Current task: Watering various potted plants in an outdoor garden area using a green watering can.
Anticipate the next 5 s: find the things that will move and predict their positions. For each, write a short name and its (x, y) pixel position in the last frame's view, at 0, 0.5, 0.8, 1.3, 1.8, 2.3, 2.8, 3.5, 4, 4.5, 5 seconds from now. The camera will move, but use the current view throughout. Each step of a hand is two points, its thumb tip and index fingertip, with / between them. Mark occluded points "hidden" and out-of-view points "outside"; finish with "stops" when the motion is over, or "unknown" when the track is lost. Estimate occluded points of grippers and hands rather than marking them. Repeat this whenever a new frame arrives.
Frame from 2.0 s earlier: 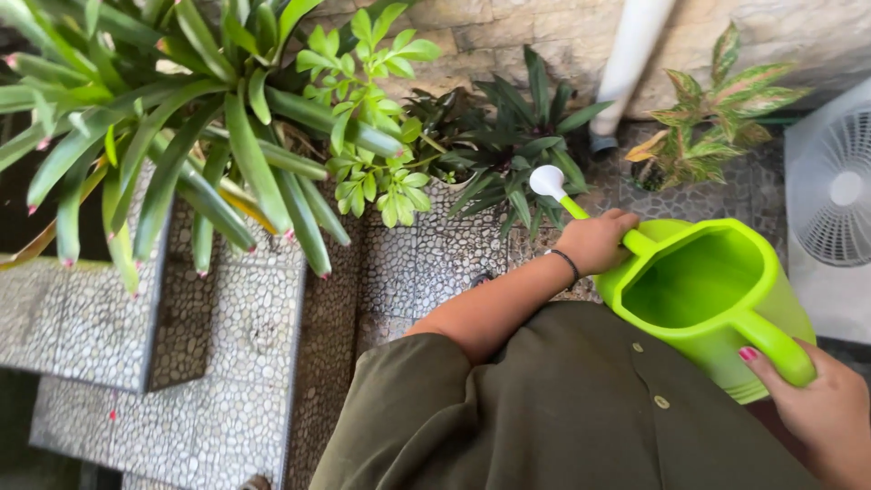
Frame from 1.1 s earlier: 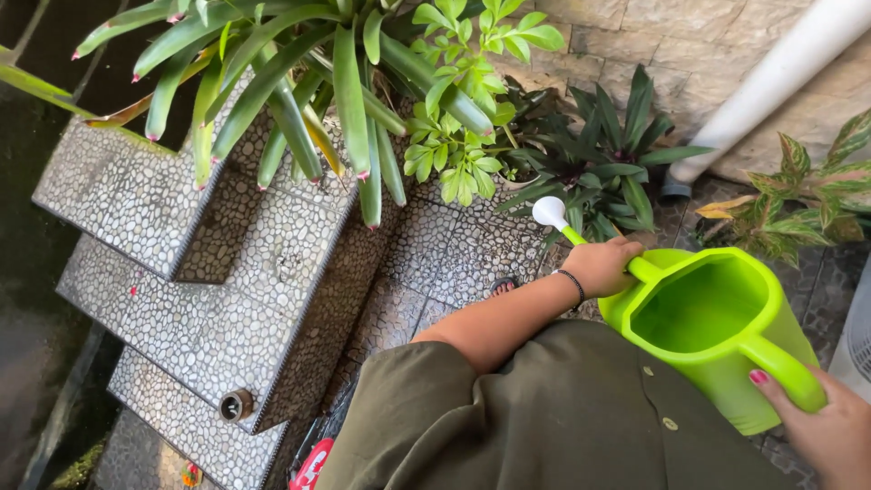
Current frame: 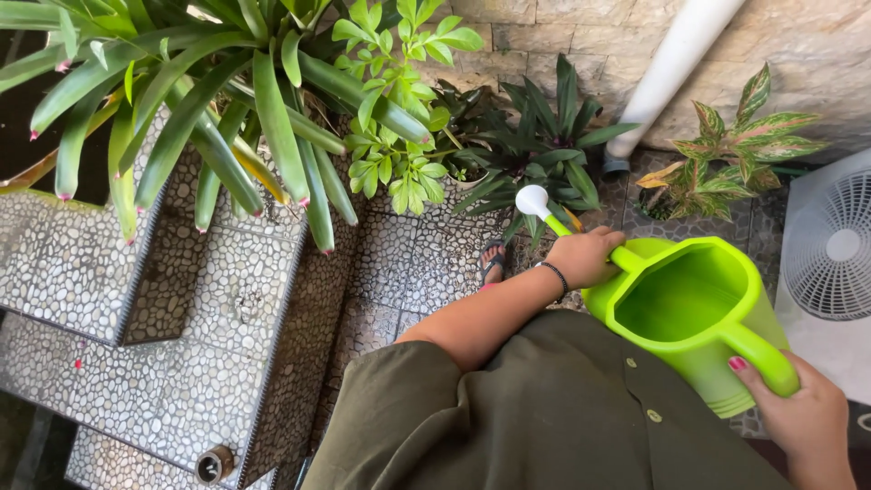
green watering can: (690, 320) (663, 247) (637, 193) (607, 186) (628, 178) (657, 181) (665, 190) (657, 200) (642, 211) (575, 243) (554, 241)
left hand: (620, 265)/(622, 243) (593, 206)/(603, 195) (583, 163)/(592, 156) (559, 165)/(577, 159) (583, 150)/(585, 145) (592, 171)/(599, 156) (600, 172)/(607, 161) (590, 183)/(601, 169) (573, 186)/(592, 174) (512, 209)/(535, 203) (492, 215)/(512, 202)
right hand: (736, 364)/(752, 366) (703, 278)/(723, 277) (656, 214)/(675, 226) (614, 204)/(627, 219) (645, 207)/(655, 212) (686, 214)/(699, 221) (694, 229)/(709, 234) (691, 250)/(699, 240) (666, 269)/(676, 264) (588, 296)/(599, 300) (576, 295)/(587, 290)

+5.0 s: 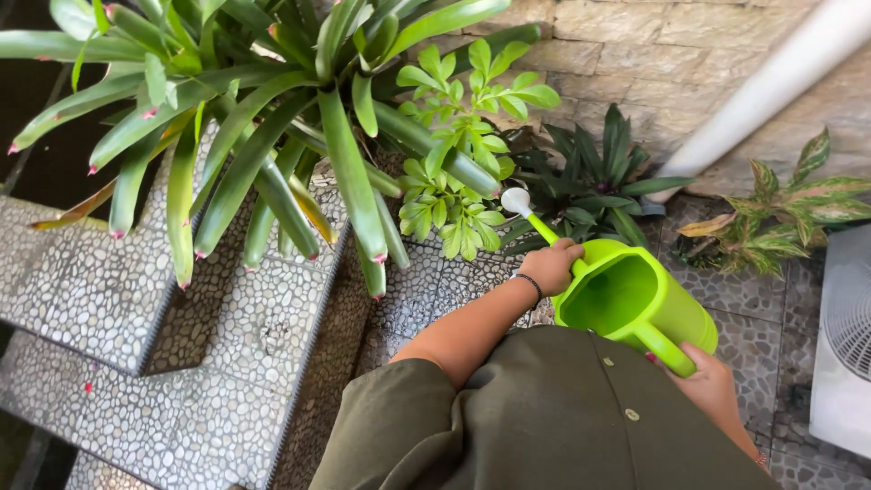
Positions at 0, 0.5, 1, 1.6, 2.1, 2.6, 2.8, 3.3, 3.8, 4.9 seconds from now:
green watering can: (629, 304) (667, 284) (711, 284) (681, 277) (787, 241) (665, 87) (668, 111) (634, 144) (624, 169) (620, 209)
left hand: (562, 271)/(582, 259) (599, 263)/(605, 240) (633, 274)/(636, 248) (607, 269)/(605, 247) (645, 225)/(639, 195) (546, 140)/(532, 101) (539, 148)/(526, 115) (515, 148)/(501, 111) (510, 160)/(498, 117) (516, 166)/(502, 123)
right hand: (653, 363)/(664, 358) (714, 337)/(718, 316) (775, 324)/(778, 307) (748, 314)/(755, 285) unknown

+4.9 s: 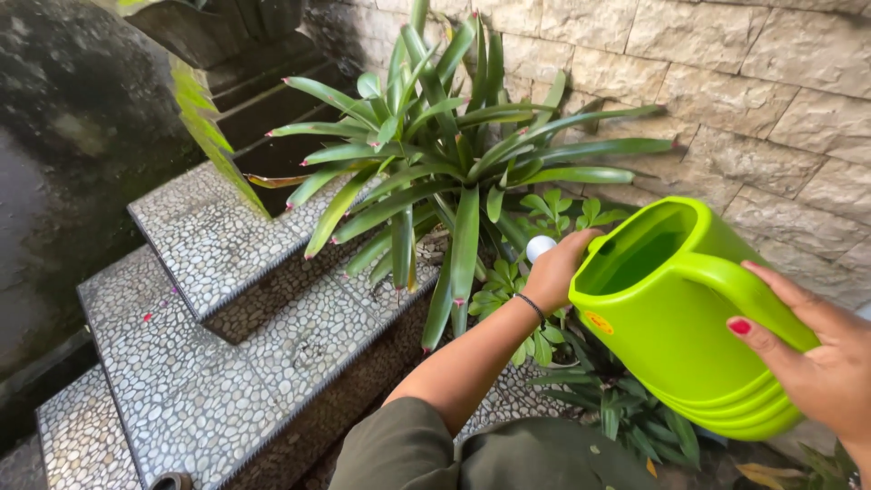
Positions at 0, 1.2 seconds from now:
green watering can: (683, 313) (746, 305)
left hand: (607, 262)/(606, 233) (653, 257)/(648, 231)
right hand: (738, 325)/(751, 264) (824, 321)/(841, 262)

